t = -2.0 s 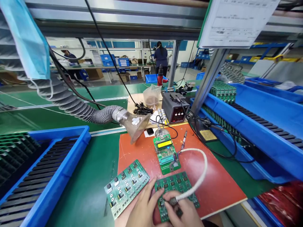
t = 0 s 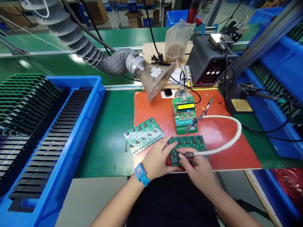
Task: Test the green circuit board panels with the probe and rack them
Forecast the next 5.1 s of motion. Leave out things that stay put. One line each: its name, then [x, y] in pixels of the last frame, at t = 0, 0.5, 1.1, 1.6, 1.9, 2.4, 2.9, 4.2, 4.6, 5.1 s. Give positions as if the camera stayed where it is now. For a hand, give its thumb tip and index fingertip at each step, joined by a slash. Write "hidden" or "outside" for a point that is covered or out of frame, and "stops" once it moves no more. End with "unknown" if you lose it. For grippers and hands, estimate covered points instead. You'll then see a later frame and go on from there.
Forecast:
test probe with white-wrapped cable: [190, 155] [191, 156] [228, 151] [222, 152] [217, 152] [217, 152] [218, 152] [222, 150] [221, 149] [218, 149]
green circuit board panel: [188, 150] [188, 150] [151, 136] [144, 134] stops
left hand: [179, 170]/[177, 143] [181, 171]/[178, 143] [149, 154]/[139, 134] [164, 160]/[166, 147] [176, 166]/[179, 151] [176, 168]/[176, 150] [175, 169]/[176, 154] [177, 167]/[176, 153] [176, 168]/[175, 154] [176, 168]/[173, 154]
right hand: [180, 154]/[179, 153] [182, 155]/[180, 153] [217, 150]/[217, 146] [214, 151]/[212, 146] [210, 152]/[207, 147] [208, 152]/[206, 149] [209, 152]/[206, 149] [212, 150]/[211, 149] [212, 150]/[209, 149] [211, 149]/[206, 149]

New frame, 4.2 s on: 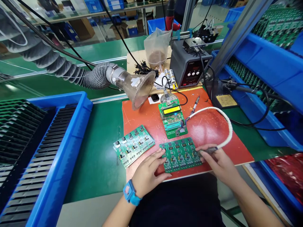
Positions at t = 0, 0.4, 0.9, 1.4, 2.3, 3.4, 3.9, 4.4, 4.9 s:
test probe with white-wrapped cable: [212, 150] [211, 149] [209, 149] [209, 149] [211, 150] [206, 153] [202, 154] stops
left hand: [170, 175]/[167, 160] [170, 176]/[167, 161] [170, 176]/[165, 161] [171, 175]/[166, 160] [169, 175]/[167, 161] [170, 175]/[168, 159] [169, 175]/[167, 159] [170, 176]/[167, 159] [179, 179]/[177, 155]
right hand: [202, 152]/[202, 150] [202, 151]/[201, 150] [202, 150]/[198, 150] [201, 150]/[197, 150] [202, 151]/[201, 150] [197, 154]/[196, 152] [194, 156]/[192, 152] stops

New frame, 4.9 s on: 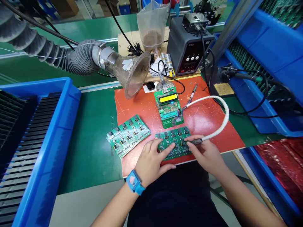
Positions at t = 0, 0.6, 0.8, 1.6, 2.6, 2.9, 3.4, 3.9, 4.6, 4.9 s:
test probe with white-wrapped cable: [197, 141] [194, 140] [194, 140] [194, 140] [196, 141] [196, 141] [198, 140] [200, 142] [189, 144] [190, 143]
left hand: [174, 166]/[173, 144] [168, 155]/[174, 143] [168, 155]/[174, 143] [168, 158]/[168, 146] [170, 159]/[168, 146] [168, 160]/[167, 144] [165, 160]/[164, 143] stops
right hand: [189, 143]/[187, 140] [189, 141]/[185, 140] [189, 141]/[185, 140] [188, 141]/[185, 140] [189, 141]/[186, 140] [189, 141]/[186, 140] [189, 142]/[188, 140] [190, 142]/[189, 139] [181, 145]/[179, 143] [182, 144]/[181, 143]

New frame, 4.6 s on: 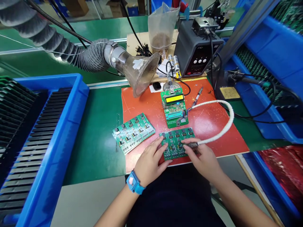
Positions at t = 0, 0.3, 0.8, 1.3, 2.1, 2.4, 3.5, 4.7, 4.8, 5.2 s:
test probe with white-wrapped cable: [193, 145] [194, 144] [195, 144] [195, 144] [195, 143] [195, 143] [195, 143] [187, 147] stops
left hand: [169, 160]/[168, 144] [169, 160]/[168, 144] [169, 160]/[168, 144] [169, 160]/[169, 145] [169, 161]/[165, 146] [169, 161]/[165, 150] [169, 161]/[166, 147] stops
right hand: [185, 146]/[183, 143] [186, 144]/[184, 144] [186, 144]/[185, 143] [186, 145]/[185, 143] [186, 144]/[185, 143] [186, 144]/[184, 143] [186, 144]/[184, 143] [179, 147]/[177, 145] stops

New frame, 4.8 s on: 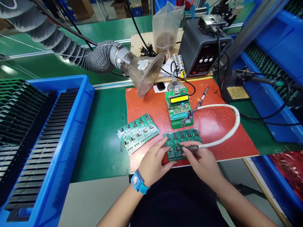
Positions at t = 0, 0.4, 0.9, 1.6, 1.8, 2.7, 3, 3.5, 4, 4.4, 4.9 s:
test probe with white-wrapped cable: [193, 148] [191, 147] [192, 147] [192, 147] [192, 147] [192, 147] [192, 147] [193, 148] [187, 150] stops
right hand: [185, 148]/[183, 146] [182, 147]/[180, 146] [184, 147]/[181, 146] [183, 147]/[181, 146] [184, 147]/[181, 146] [184, 147]/[181, 147] [184, 147]/[181, 146] [185, 148]/[183, 146] [178, 150]/[176, 147] stops

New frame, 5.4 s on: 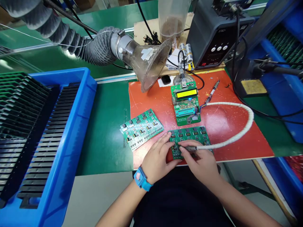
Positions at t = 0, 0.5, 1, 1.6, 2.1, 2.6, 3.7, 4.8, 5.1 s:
test probe with white-wrapped cable: [191, 148] [191, 148] [191, 148] [191, 147] [190, 148] [219, 150] [221, 141] stops
green circuit board panel: [190, 143] [190, 143] [190, 143] [190, 143] [190, 143] [188, 142] [144, 127] stops
left hand: [178, 160]/[175, 144] [178, 160]/[176, 138] [178, 159]/[176, 132] [179, 158]/[176, 129] [181, 159]/[177, 130] [181, 160]/[177, 133] [141, 141]/[129, 123] stops
right hand: [183, 147]/[181, 146] [183, 147]/[181, 146] [183, 147]/[180, 146] [183, 147]/[180, 145] [183, 147]/[181, 146] [206, 150]/[203, 146] [212, 142]/[209, 138] stops

